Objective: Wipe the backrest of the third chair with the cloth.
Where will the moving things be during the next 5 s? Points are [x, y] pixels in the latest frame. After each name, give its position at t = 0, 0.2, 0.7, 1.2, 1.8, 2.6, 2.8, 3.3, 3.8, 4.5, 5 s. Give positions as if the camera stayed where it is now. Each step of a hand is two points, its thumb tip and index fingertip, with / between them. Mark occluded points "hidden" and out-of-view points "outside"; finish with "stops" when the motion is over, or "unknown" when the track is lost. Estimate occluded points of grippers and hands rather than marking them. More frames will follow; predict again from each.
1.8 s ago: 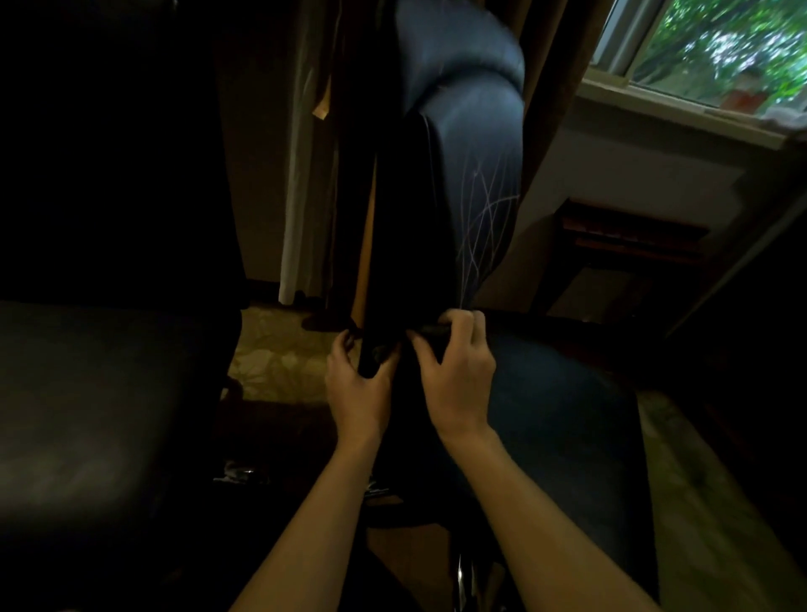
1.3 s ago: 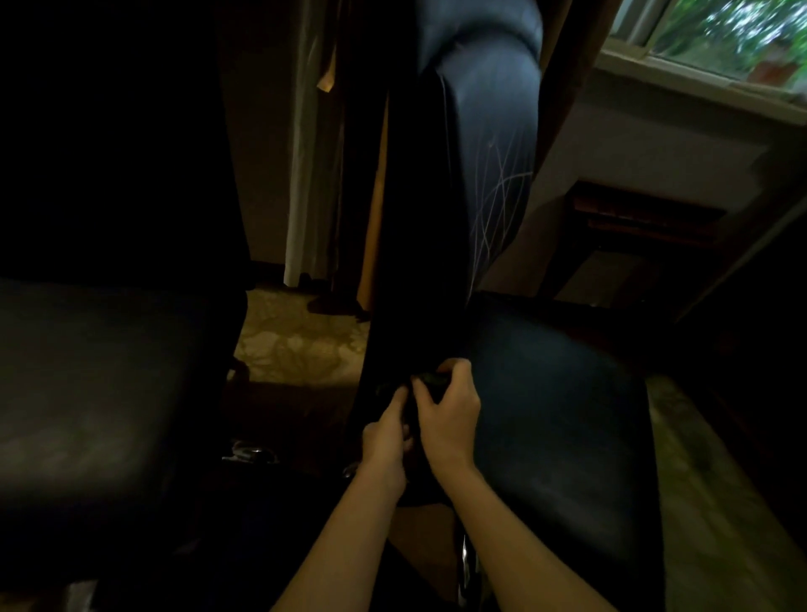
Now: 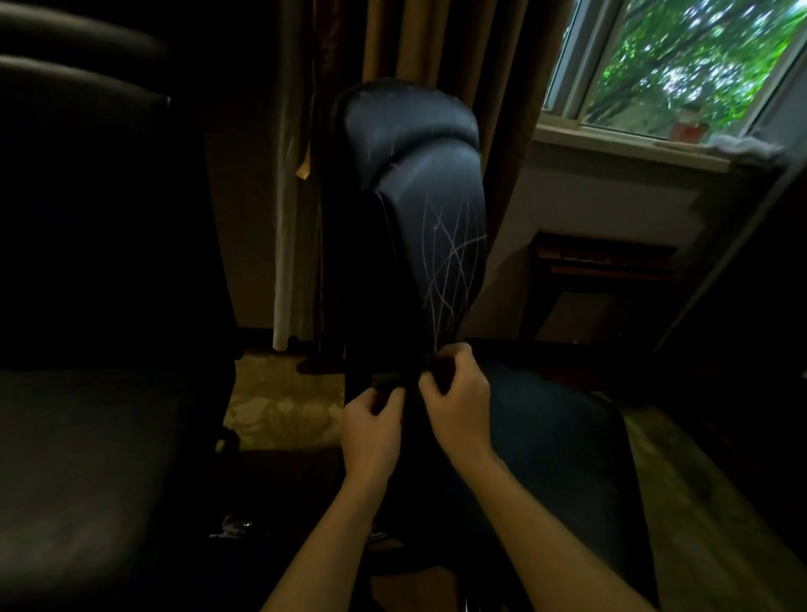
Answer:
dark green cloth: [410, 377] [405, 283] [399, 287] [361, 236] [365, 128] [375, 86] [383, 86] [399, 88] [412, 88] [448, 95] [492, 95]
black swivel chair with chalk marks: [431, 322] [429, 329] [434, 325] [438, 320] [451, 251] [473, 163] [493, 168] [520, 179] [521, 170] [543, 178] [534, 178]
left hand: [399, 383]/[411, 392] [390, 294]/[406, 317] [384, 297]/[387, 334] [357, 252]/[336, 231] [349, 136]/[343, 129] [378, 80]/[370, 85] [373, 90]/[357, 76] [388, 85]/[380, 91] [402, 82]/[398, 88] [439, 87]/[438, 100] [487, 91]/[481, 97]
right hand: [424, 370]/[431, 356] [416, 275]/[428, 258] [413, 288]/[417, 274] [387, 230]/[391, 222] [382, 129]/[388, 119] [396, 97]/[392, 82] [400, 96]/[395, 84] [418, 92]/[409, 85] [428, 87]/[422, 90] [460, 88]/[455, 101] [502, 96]/[497, 99]

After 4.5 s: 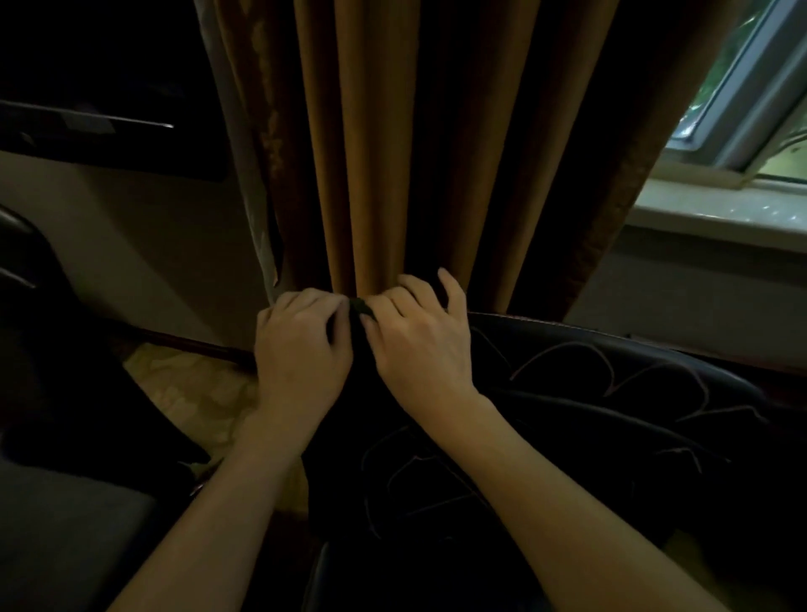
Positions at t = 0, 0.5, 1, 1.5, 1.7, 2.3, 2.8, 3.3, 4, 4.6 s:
dark green cloth: [357, 313] [446, 307] [380, 308] [570, 324] [586, 326] [471, 309] [745, 378] [703, 360] [405, 346] [358, 343]
black swivel chair with chalk marks: [498, 492] [481, 490] [502, 510] [523, 515] [524, 518] [486, 501] [535, 493] [528, 499] [504, 505] [457, 502]
left hand: [339, 304]/[346, 312] [429, 310]/[431, 301] [362, 314]/[370, 300] [554, 324]/[555, 316] [568, 328]/[572, 318] [448, 314]/[455, 305] [729, 364]/[727, 376] [692, 352]/[688, 342] [386, 357]/[384, 347] [336, 354]/[337, 343]
right hand: [371, 312]/[377, 313] [461, 314]/[459, 309] [397, 315]/[394, 309] [597, 342]/[584, 325] [608, 345]/[599, 328] [493, 325]/[486, 317] [773, 395]/[749, 380] [733, 374]/[710, 354] [436, 367]/[431, 347] [389, 363]/[380, 345]

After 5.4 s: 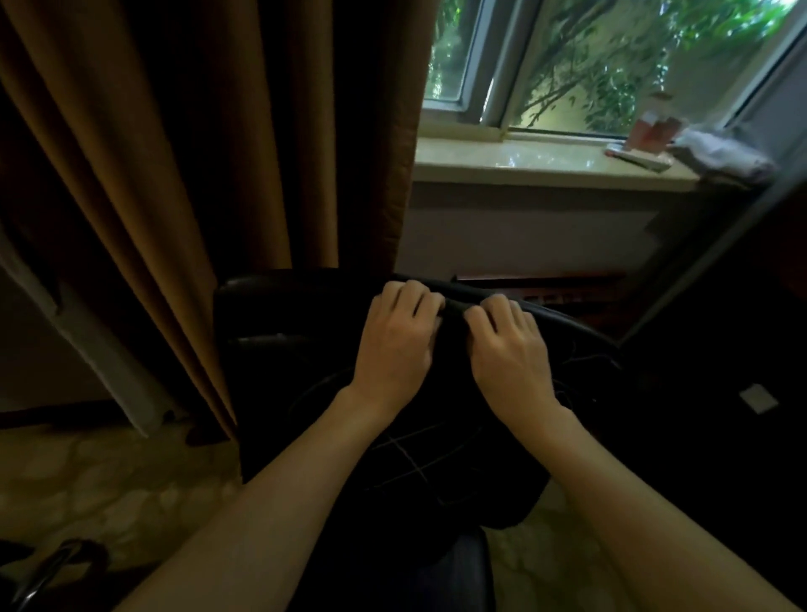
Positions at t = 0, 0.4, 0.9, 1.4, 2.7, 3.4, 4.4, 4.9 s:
dark green cloth: [454, 312] [436, 318] [478, 324] [620, 365] [578, 379] [567, 398] [556, 368] [535, 419]
black swivel chair with chalk marks: [410, 454] [391, 458] [390, 453] [338, 460] stops
left hand: [433, 317]/[432, 308] [411, 325]/[410, 322] [462, 334]/[458, 321] [603, 371]/[608, 356] [564, 401]/[581, 380] [603, 448]/[573, 397] [577, 428]/[563, 378] [555, 463]/[532, 415]
right hand: [482, 326]/[477, 324] [462, 324]/[460, 321] [500, 337]/[495, 328] [622, 380]/[626, 366] [564, 394]/[574, 383] [563, 394]/[567, 364] [570, 360]/[566, 356] [543, 418]/[547, 411]

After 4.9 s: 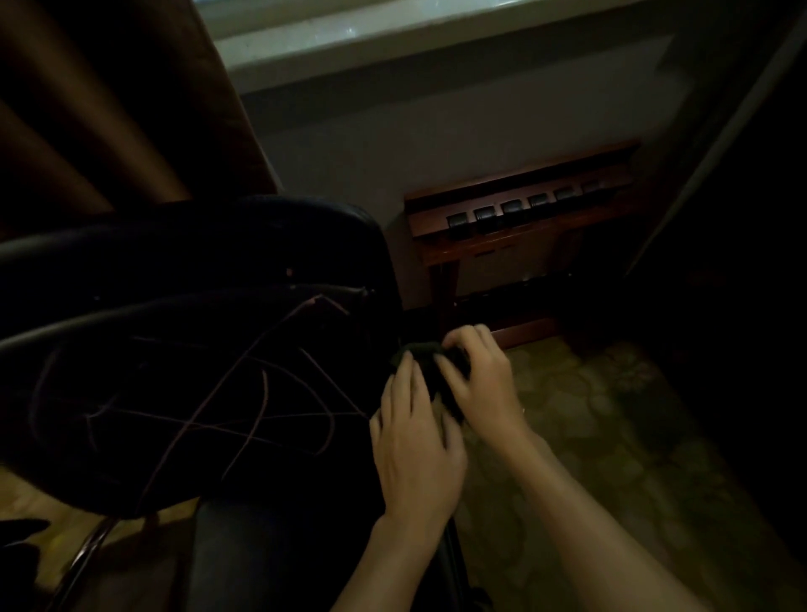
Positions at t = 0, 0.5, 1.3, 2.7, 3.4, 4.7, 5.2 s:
dark green cloth: [425, 361] [433, 391] [449, 367] [395, 339] [373, 346] [358, 343] [373, 373]
left hand: [451, 413]/[417, 356] [426, 412]/[423, 392] [423, 381]/[419, 377] [400, 361]/[376, 345] [405, 377]/[359, 358] [385, 372]/[348, 352] [401, 398]/[362, 381]
right hand: [441, 356]/[443, 347] [440, 390]/[425, 364] [472, 347]/[466, 338] [383, 338]/[395, 317] [366, 338]/[371, 324] [356, 344]/[355, 326] [369, 376]/[372, 363]

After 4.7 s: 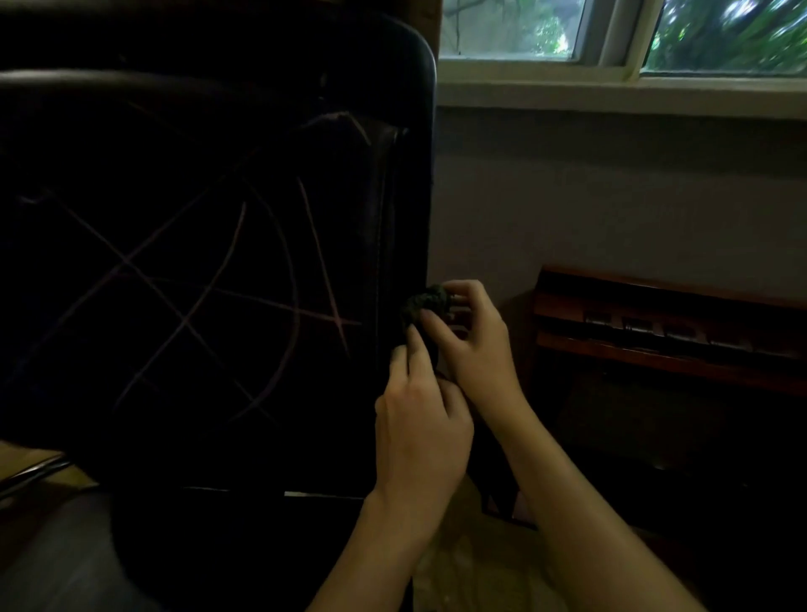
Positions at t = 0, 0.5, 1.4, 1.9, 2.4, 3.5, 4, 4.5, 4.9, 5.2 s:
dark green cloth: [427, 308] [421, 386] [418, 450] [422, 415] [417, 477] [420, 364] [419, 419] [413, 338] [384, 409] [389, 419]
left hand: [442, 364]/[409, 307] [441, 441]/[402, 386] [443, 507]/[404, 455] [445, 476]/[404, 419] [429, 526]/[401, 478] [441, 418]/[403, 367] [404, 434]/[397, 427] [401, 356]/[391, 345] [374, 425]/[372, 415] [383, 436]/[383, 430]
right hand: [423, 311]/[434, 292] [413, 391]/[426, 376] [411, 451]/[423, 441] [412, 413]/[422, 403] [411, 477]/[420, 465] [415, 362]/[425, 347] [415, 429]/[415, 401] [412, 331]/[425, 304] [396, 404]/[393, 399] [399, 410]/[398, 405]

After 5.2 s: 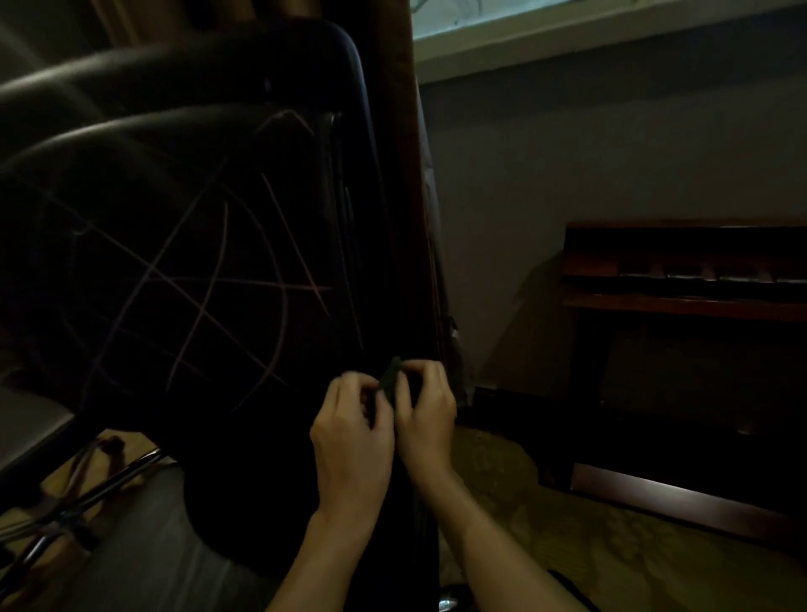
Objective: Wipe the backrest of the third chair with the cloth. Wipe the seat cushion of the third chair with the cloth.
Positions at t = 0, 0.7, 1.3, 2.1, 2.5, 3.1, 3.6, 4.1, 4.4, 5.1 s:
dark green cloth: [390, 379] [377, 453] [254, 359] [263, 45] [265, 10] [199, 53] [25, 91] [224, 76] [323, 67] outside
left hand: [382, 393]/[378, 386] [365, 459]/[361, 454] [247, 373]/[250, 364] [228, 49]/[226, 49] [251, 20]/[226, 18] [177, 48]/[163, 45] [17, 98]/[1, 88] [213, 89]/[205, 74] [302, 63]/[300, 59] outside
right hand: [403, 372]/[401, 367] [393, 453]/[393, 451] [275, 347]/[272, 329] [302, 26]/[315, 25] [283, 26]/outside [223, 81]/[227, 51] [45, 110]/[43, 91] [252, 91]/[244, 79] [348, 86]/[345, 69] outside

